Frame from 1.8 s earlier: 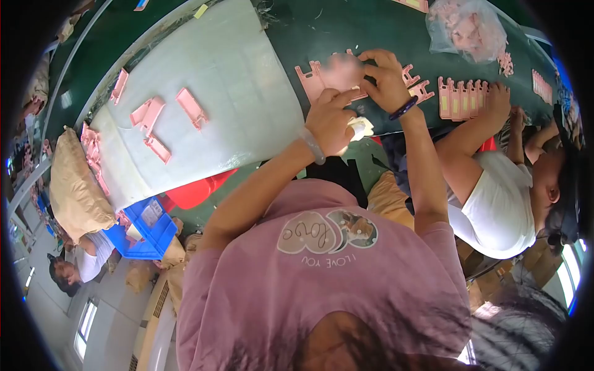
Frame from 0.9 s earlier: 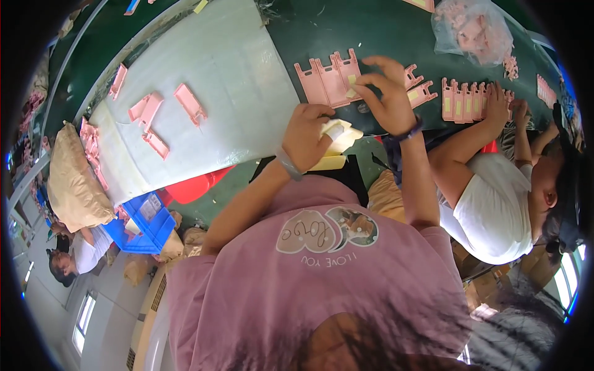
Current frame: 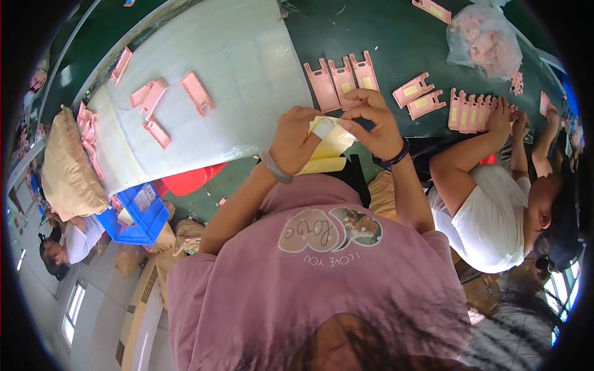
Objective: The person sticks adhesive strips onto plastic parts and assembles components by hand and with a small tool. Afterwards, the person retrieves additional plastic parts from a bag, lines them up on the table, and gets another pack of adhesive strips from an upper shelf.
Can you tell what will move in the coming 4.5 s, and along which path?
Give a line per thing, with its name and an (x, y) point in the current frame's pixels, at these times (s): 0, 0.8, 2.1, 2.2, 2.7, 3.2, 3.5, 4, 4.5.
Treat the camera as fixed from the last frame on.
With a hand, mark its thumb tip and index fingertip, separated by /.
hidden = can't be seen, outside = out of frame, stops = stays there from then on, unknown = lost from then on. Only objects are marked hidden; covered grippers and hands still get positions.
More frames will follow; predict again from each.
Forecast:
yellow adhesive strip sheet: (329, 144) (336, 134) (233, 129) (233, 129) (231, 126) (241, 127) (194, 134) (209, 138) (213, 145)
flat pink plastic part: (321, 85) (320, 84) (366, 73) (370, 78) (373, 83) (379, 90) (387, 71) stops
flat pink plastic part: (344, 82) (344, 82) (381, 68) (387, 74) (397, 74) hidden hidden hidden hidden
flat pink plastic part: (365, 73) (365, 73) (399, 70) (404, 75) (411, 67) hidden hidden hidden hidden
flat pink plastic part: (412, 90) (412, 90) (412, 90) (425, 87) (429, 66) hidden hidden hidden hidden
flat pink plastic part: (425, 105) (425, 105) (425, 105) (430, 109) (445, 92) hidden hidden hidden hidden
flat pink plastic part: (141, 95) (141, 95) (141, 95) (141, 95) (141, 95) (141, 95) (141, 95) (167, 75) (187, 63)
flat pink plastic part: (157, 133) (157, 133) (157, 133) (157, 133) (157, 133) (157, 133) (151, 130) (181, 112) (187, 109)
left hand: (324, 130)/(326, 124) (324, 125)/(326, 116) (207, 115)/(211, 101) (207, 113)/(209, 101) (205, 111)/(206, 97) (226, 120)/(224, 104) (169, 135)/(170, 127) (194, 134)/(192, 121) (201, 137)/(201, 129)
right hand: (344, 125)/(346, 119) (332, 91)/(331, 87) (355, 91)/(364, 69) (360, 94)/(380, 72) (384, 102)/(399, 78) (392, 105)/(402, 85) (384, 82)/(406, 72) (190, 94)/(173, 96) (191, 64)/(195, 53)

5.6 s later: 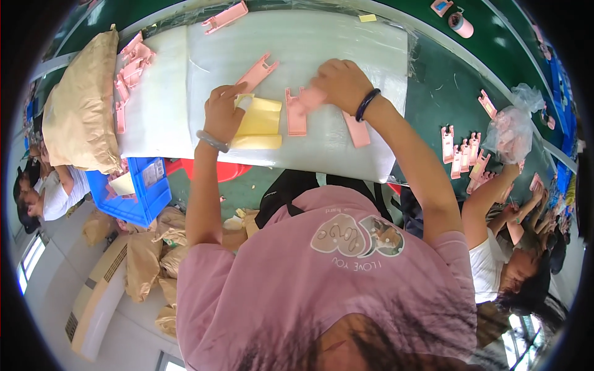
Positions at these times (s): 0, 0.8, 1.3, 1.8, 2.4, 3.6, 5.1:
yellow adhesive strip sheet: (257, 122) (299, 161) (313, 163) (332, 162) (351, 161) (377, 170) (352, 171)
flat pink plastic part: (357, 129) (374, 112) (377, 117) (379, 110) (387, 115) (386, 124) (397, 114)
flat pink plastic part: (311, 98) (352, 121) (351, 108) (357, 113) (372, 120) stops
flat pink plastic part: (296, 113) (299, 111) (309, 115) (335, 114) (348, 111) (342, 113) (342, 113)
flat pink plastic part: (256, 73) (282, 113) (290, 113) (317, 107) (333, 104) (324, 110) (324, 110)
left hand: (237, 107)/(246, 86) (289, 153)/(292, 142) (307, 153)/(309, 144) (327, 150)/(329, 142) (348, 149)/(351, 141) (369, 155)/(375, 144) (338, 145)/(337, 146)
right hand: (326, 94)/(318, 86) (349, 149)/(360, 125) (343, 132)/(353, 112) (364, 143)/(368, 122) (376, 144)/(379, 125) (381, 125)/(384, 121) (382, 131)/(387, 126)

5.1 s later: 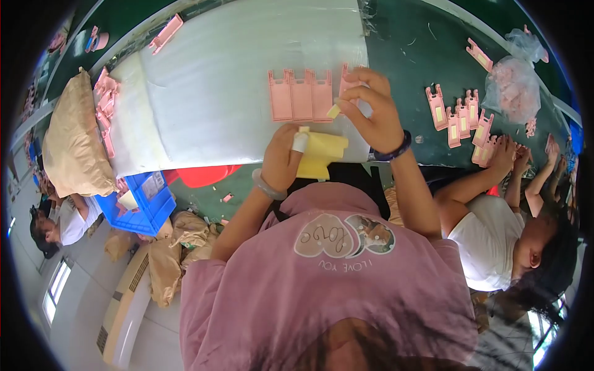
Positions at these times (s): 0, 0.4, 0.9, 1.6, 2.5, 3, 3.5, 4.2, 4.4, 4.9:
yellow adhesive strip sheet: (320, 153) (324, 150) (315, 156) (311, 150) (309, 147) (345, 140) (272, 107) (176, 66) (196, 76) (198, 87)
flat pink plastic part: (349, 81) (349, 81) (349, 81) (349, 81) (425, 86) (433, 112) hidden hidden hidden hidden
flat pink plastic part: (322, 96) (318, 94) (321, 92) hidden (404, 85) (419, 106) (419, 106) hidden hidden hidden
flat pink plastic part: (302, 96) (302, 96) (302, 96) (302, 94) (383, 88) (394, 90) stops
flat pink plastic part: (280, 96) (280, 96) (280, 96) (280, 96) (278, 87) (266, 100) stops
left hand: (297, 128)/(300, 130) (311, 136)/(315, 125) (317, 148)/(318, 135) (294, 140)/(297, 133) (290, 135)/(293, 128) (312, 141)/(329, 105) (190, 133)/(201, 104) (92, 47)/(93, 43) (97, 48)/(95, 46) (81, 55)/(80, 51)
right hand: (341, 103)/(346, 96) (322, 97)/(324, 92) (321, 140)/(325, 133) (305, 97)/(312, 87) (395, 101)/(393, 80) (356, 130)/(346, 105) (310, 107)/(294, 89) (210, 78)/(208, 79) (229, 91)/(228, 78) (180, 4)/(188, 12)

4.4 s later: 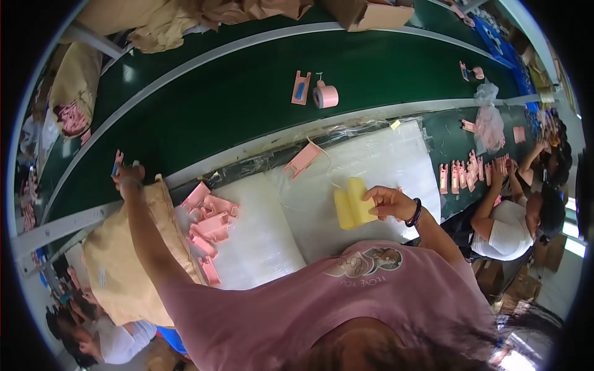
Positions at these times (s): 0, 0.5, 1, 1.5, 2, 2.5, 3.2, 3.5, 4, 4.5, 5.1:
pink fan assembly with blue battery: (126, 168) (125, 166) (344, 198) (383, 235) (406, 232) (437, 232) (443, 228) (444, 228) (451, 229) (452, 231) (433, 222)
left hand: (136, 163)/(131, 159) (126, 166)/(122, 161) (343, 221)/(343, 191) (364, 233)/(376, 211) (396, 217)/(398, 210) (412, 217)/(411, 207) (414, 234)/(419, 206) (417, 233)/(420, 207) (421, 233)/(425, 209) (424, 227)/(425, 209) (405, 221)/(406, 206)
right hand: (374, 210)/(366, 201) (328, 140)/(325, 147) (339, 167)/(328, 177) (388, 239)/(384, 241) (404, 218)/(405, 215) (429, 220)/(428, 210) (424, 221)/(430, 219) (425, 218)/(429, 217) (427, 220)/(432, 218) (424, 221)/(430, 218) (411, 214)/(414, 212)

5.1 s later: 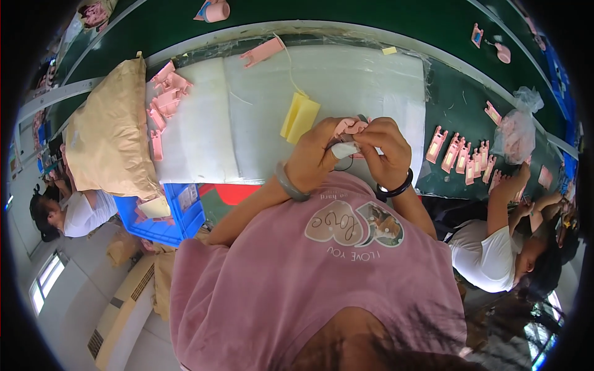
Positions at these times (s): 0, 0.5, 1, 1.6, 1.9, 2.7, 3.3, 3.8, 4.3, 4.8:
pink fan assembly with blue battery: (348, 131) (337, 102) (303, 42) outside stops
pink fan assembly with blue battery: (213, 11) (213, 11) (213, 11) (252, 25) (347, 95) (321, 129) (334, 126) (337, 122) (351, 130) (349, 134)
left hand: (345, 143)/(355, 125) (338, 120)/(346, 110) (270, 28)/(263, 13) (250, 49)/(238, 26) (330, 116)/(318, 72) (326, 130)/(335, 122) (326, 112)/(340, 102) (331, 138)/(348, 108) (338, 150)/(358, 120) (338, 154)/(360, 127)
right hand: (359, 140)/(360, 135) (348, 125)/(350, 119) (323, 52)/(326, 40) (315, 40)/(302, 44) (358, 69)/(339, 71) (365, 126)/(368, 123) (361, 125)/(363, 117) (357, 138)/(359, 131) stops

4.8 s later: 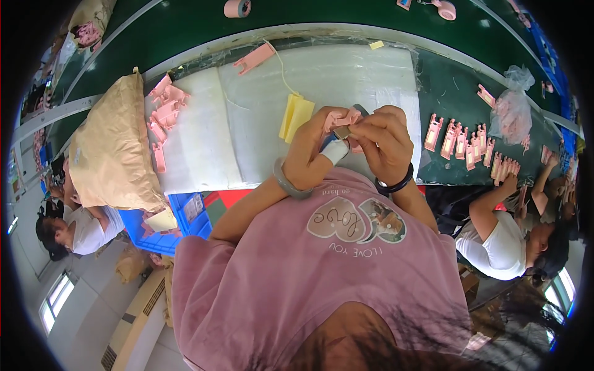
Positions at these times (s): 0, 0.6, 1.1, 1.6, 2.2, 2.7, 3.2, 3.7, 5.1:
pink fan assembly with blue battery: (343, 125) (344, 130) (344, 125) (340, 113) (288, 1) outside stops
pink fan assembly with blue battery: (431, 7) (431, 7) (431, 7) (431, 7) outside (379, 19) (368, 116) (370, 139) (362, 117)
left hand: (335, 147)/(353, 119) (361, 155)/(356, 118) (347, 138)/(351, 118) (336, 114)/(345, 111) outside (302, 48)/(300, 25) (347, 143)/(358, 97) (355, 163)/(360, 120) (344, 143)/(362, 114)
right hand: (352, 135)/(354, 127) (358, 138)/(356, 130) (356, 136)/(355, 128) (349, 125)/(350, 117) (388, 3)/outside (378, 17)/(375, 15) (368, 105)/(353, 101) (359, 139)/(368, 132) (367, 131)/(371, 126)

